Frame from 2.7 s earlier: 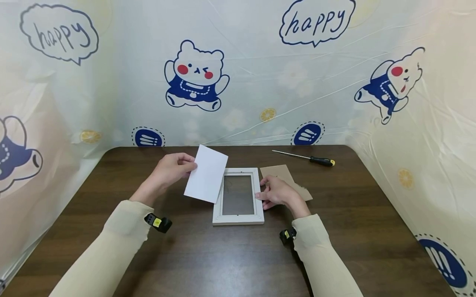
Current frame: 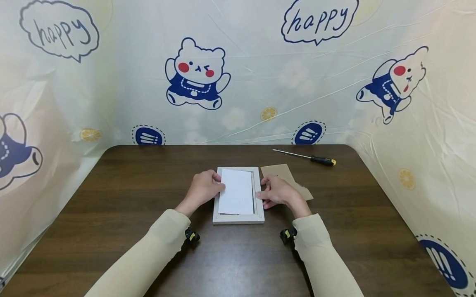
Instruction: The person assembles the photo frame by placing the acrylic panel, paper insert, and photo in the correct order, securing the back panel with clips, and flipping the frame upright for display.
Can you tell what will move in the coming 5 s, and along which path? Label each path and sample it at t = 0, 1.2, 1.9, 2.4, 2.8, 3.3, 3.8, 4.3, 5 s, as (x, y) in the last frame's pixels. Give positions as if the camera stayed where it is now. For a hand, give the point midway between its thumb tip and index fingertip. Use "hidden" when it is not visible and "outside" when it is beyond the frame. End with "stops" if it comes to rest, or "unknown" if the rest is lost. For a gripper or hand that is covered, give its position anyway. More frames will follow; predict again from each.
right hand: (251, 191) (251, 191) (251, 191) (251, 191) (252, 191) (251, 191) (252, 191) (251, 190) (275, 166)

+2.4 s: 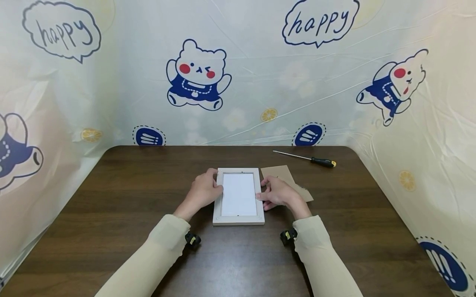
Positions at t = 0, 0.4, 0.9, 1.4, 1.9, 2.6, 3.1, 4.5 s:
left hand: (211, 179) (209, 181) (210, 188) stops
right hand: (252, 192) (252, 192) (252, 192) (252, 192) (251, 191) (275, 167) (281, 175) (281, 182)

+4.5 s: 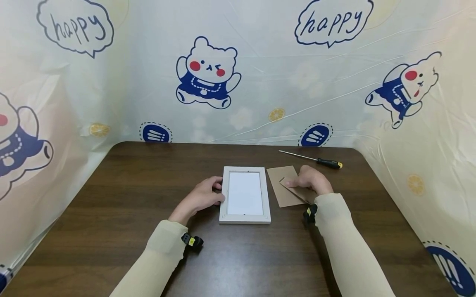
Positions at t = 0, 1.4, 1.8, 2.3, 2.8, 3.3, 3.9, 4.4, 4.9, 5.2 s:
brown back panel with stand: (289, 186) (290, 185) (291, 182) (284, 178) (269, 182) (254, 185) (247, 188) stops
right hand: (287, 182) (291, 178) (291, 175) (284, 171) (271, 173) (257, 177) (249, 179) stops

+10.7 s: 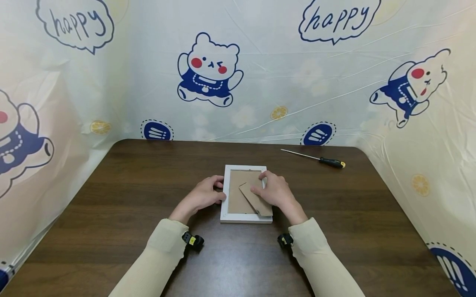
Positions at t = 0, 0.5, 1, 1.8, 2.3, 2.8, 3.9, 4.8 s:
screwdriver with black and yellow handle: (316, 158) (316, 158) (316, 158) (316, 158) (316, 159) (315, 162) (299, 159) (288, 171)
right hand: (249, 184) (257, 176) (289, 158) (317, 159) (317, 161) (316, 165) (296, 162) (287, 175)

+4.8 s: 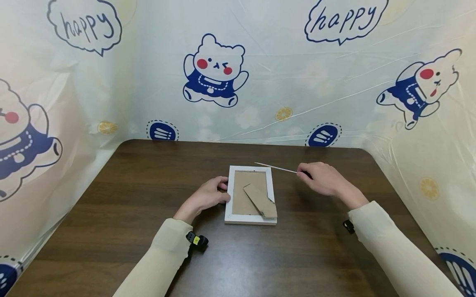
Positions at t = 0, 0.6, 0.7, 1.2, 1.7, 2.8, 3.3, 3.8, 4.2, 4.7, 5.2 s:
screwdriver with black and yellow handle: (293, 172) (291, 177) (292, 177) (292, 177) (290, 179) (288, 181) (289, 183) (290, 175) stops
right hand: (291, 176) (289, 180) (290, 180) (289, 181) (284, 182) (282, 184) (282, 185) (283, 178) (283, 176) (281, 176) (281, 179)

